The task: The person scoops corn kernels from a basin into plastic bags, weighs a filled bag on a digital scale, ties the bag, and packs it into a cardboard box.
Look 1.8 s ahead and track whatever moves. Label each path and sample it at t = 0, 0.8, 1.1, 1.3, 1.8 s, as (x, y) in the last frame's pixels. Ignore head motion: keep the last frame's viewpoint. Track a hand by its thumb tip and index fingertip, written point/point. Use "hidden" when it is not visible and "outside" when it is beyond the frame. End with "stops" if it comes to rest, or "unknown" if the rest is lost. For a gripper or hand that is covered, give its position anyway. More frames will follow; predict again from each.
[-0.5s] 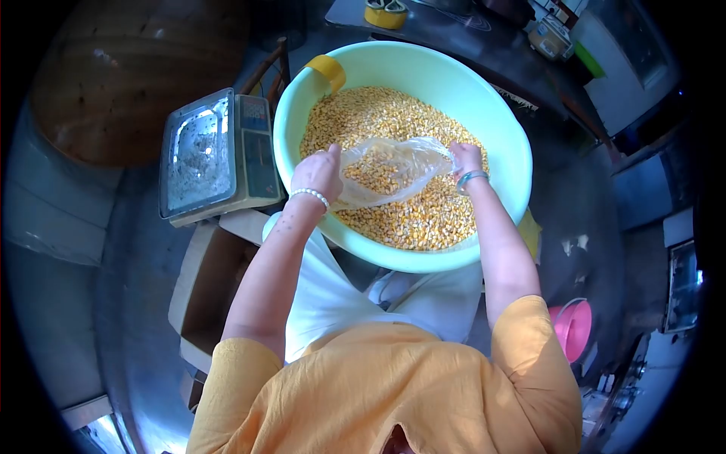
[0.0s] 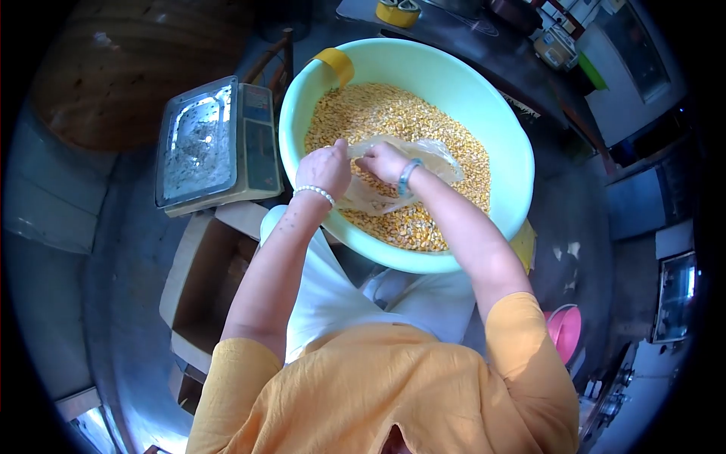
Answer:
right hand: (358, 160)/(365, 169) (382, 216)/(377, 216) (376, 203)/(369, 203) (388, 171)/(375, 166) (433, 169)/(439, 165)

